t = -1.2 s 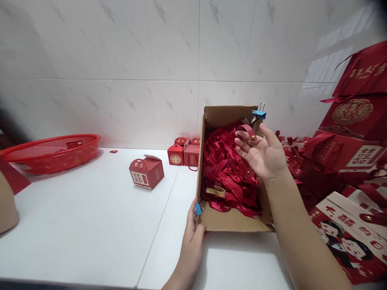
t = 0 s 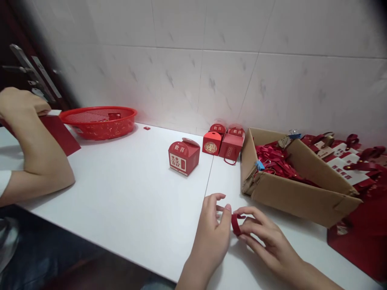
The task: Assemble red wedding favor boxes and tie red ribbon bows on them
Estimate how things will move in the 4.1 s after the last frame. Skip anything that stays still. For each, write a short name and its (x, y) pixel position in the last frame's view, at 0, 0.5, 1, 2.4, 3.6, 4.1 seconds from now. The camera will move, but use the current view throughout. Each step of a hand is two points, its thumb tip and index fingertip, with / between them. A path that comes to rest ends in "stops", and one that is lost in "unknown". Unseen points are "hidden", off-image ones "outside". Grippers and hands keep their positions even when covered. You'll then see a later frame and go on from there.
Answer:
short red ribbon with gold stud: (235, 223) (232, 205) (237, 194) (242, 202) (231, 211) (240, 215)
left hand: (229, 204)/(227, 198) (240, 210)/(239, 209) (242, 214)/(231, 198) (253, 221)/(257, 225) (242, 218)/(248, 217) (239, 217)/(244, 223)
right hand: (241, 236)/(234, 240) (238, 214)/(235, 220) (246, 208)/(242, 212) (257, 209)/(258, 214) (251, 214)/(242, 218) (246, 217)/(240, 222)

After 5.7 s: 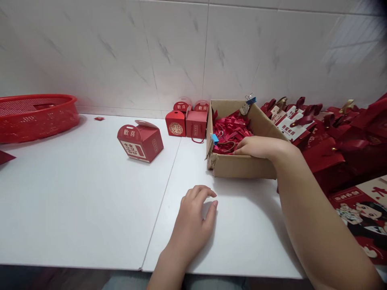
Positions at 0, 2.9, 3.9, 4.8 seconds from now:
red gable favor box with cream label: (140, 142) (183, 194) (192, 190) (193, 159)
long red satin ribbon: hidden (376, 247) (259, 241) (215, 253)
red tapered favor box with window: hidden hidden (83, 152) (89, 161)
left hand: (213, 203)/(218, 200) (175, 208)/(148, 155) (104, 165)/(79, 157) (100, 172)/(92, 160)

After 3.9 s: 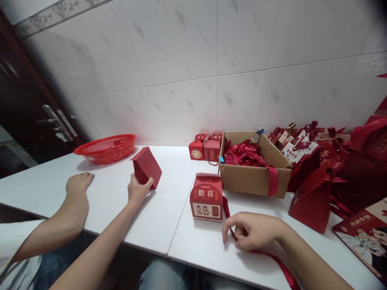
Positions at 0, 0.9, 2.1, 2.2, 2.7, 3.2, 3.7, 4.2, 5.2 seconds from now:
red gable favor box with cream label: (207, 198) (208, 176) (208, 154) stops
long red satin ribbon: (266, 255) (222, 253) stops
red tapered favor box with window: (147, 168) (151, 173) (195, 182) (197, 181) (189, 182) (182, 183) (170, 195) (162, 198) (121, 193)
left hand: (153, 177)/(141, 172) (152, 181)/(148, 174) (203, 202)/(190, 174) (204, 194)/(196, 172) (204, 184)/(186, 163) (200, 186)/(185, 171) (192, 188)/(188, 177) (173, 196)/(182, 195) (181, 222)/(172, 228)
right hand: (242, 249)/(226, 244) (194, 208)/(193, 190) (199, 193)/(200, 171) (203, 187)/(202, 170) (201, 177)/(198, 169) (185, 170)/(183, 163) (180, 186)/(174, 169) (186, 185)/(179, 180) (183, 188)/(150, 175)

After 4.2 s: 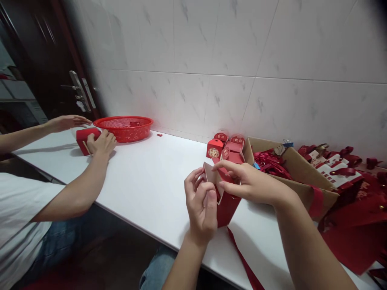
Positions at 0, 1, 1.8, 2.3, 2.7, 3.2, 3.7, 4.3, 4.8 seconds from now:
red tapered favor box with window: (221, 195) (217, 181) (207, 179) (205, 179) (199, 170) (202, 164) (203, 167) (228, 199) (209, 186)
left hand: (209, 192)/(218, 193) (223, 224)/(219, 230) (217, 213)/(209, 220) (210, 209)/(203, 219) (205, 193)/(202, 199) (210, 198)/(210, 200) (214, 198)/(212, 194) (198, 179)/(201, 168) (196, 176)/(194, 176)
right hand: (224, 184)/(213, 176) (254, 190)/(226, 167) (244, 190)/(219, 167) (243, 189)/(219, 166) (231, 186)/(205, 169) (244, 185)/(219, 172) (240, 180)/(216, 166) (240, 159)/(228, 158) (228, 153)/(227, 143)

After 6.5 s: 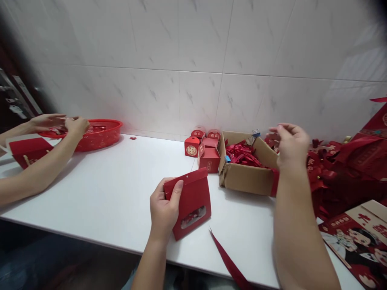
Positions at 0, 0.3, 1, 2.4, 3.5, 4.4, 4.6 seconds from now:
long red satin ribbon: (230, 264) (230, 264) (287, 122) hidden hidden hidden hidden
red tapered favor box with window: (190, 203) (188, 199) (189, 200) (189, 200) (201, 206) (188, 213) (189, 212)
red ribbon strip with gold stud: hidden hidden hidden hidden (232, 136) (200, 168) (200, 168)
left hand: (183, 181)/(180, 187) (181, 181)/(179, 186) (182, 180)/(180, 184) (183, 180)/(182, 184) (196, 187)/(194, 183) (173, 194)/(178, 189) (174, 194)/(177, 192)
right hand: (278, 123)/(280, 125) (275, 272)/(267, 244) (342, 67)/(316, 82) unknown

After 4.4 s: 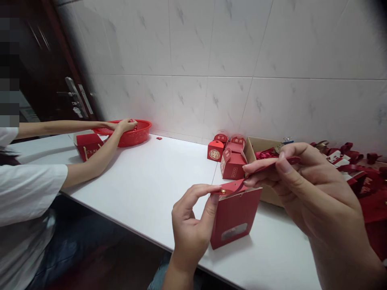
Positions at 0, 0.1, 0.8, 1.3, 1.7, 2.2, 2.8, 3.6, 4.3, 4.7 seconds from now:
red tapered favor box with window: (235, 216) (235, 215) (236, 220) (234, 225) (234, 224) (237, 223) (236, 223) (235, 221) (234, 218) (238, 212)
red ribbon strip with gold stud: (251, 171) (250, 171) (261, 199) (249, 206) (228, 218) (230, 228) (227, 220) (229, 213) (242, 205) (269, 223)
left hand: (217, 195)/(222, 190) (217, 194)/(221, 192) (213, 196)/(205, 192) (213, 198)/(216, 198) (214, 203)/(218, 200) (222, 213)/(230, 213) (219, 211)/(225, 212) (221, 206)/(226, 209) (225, 206)/(226, 201) (227, 210)/(233, 209)
right hand: (278, 163)/(283, 164) (278, 160)/(281, 162) (229, 197)/(217, 195) (229, 201)/(216, 198) (237, 211)/(218, 210) (239, 217)/(233, 209) (235, 216)/(233, 212) (236, 210)/(235, 212) (244, 206)/(240, 208) (270, 221)/(272, 226)

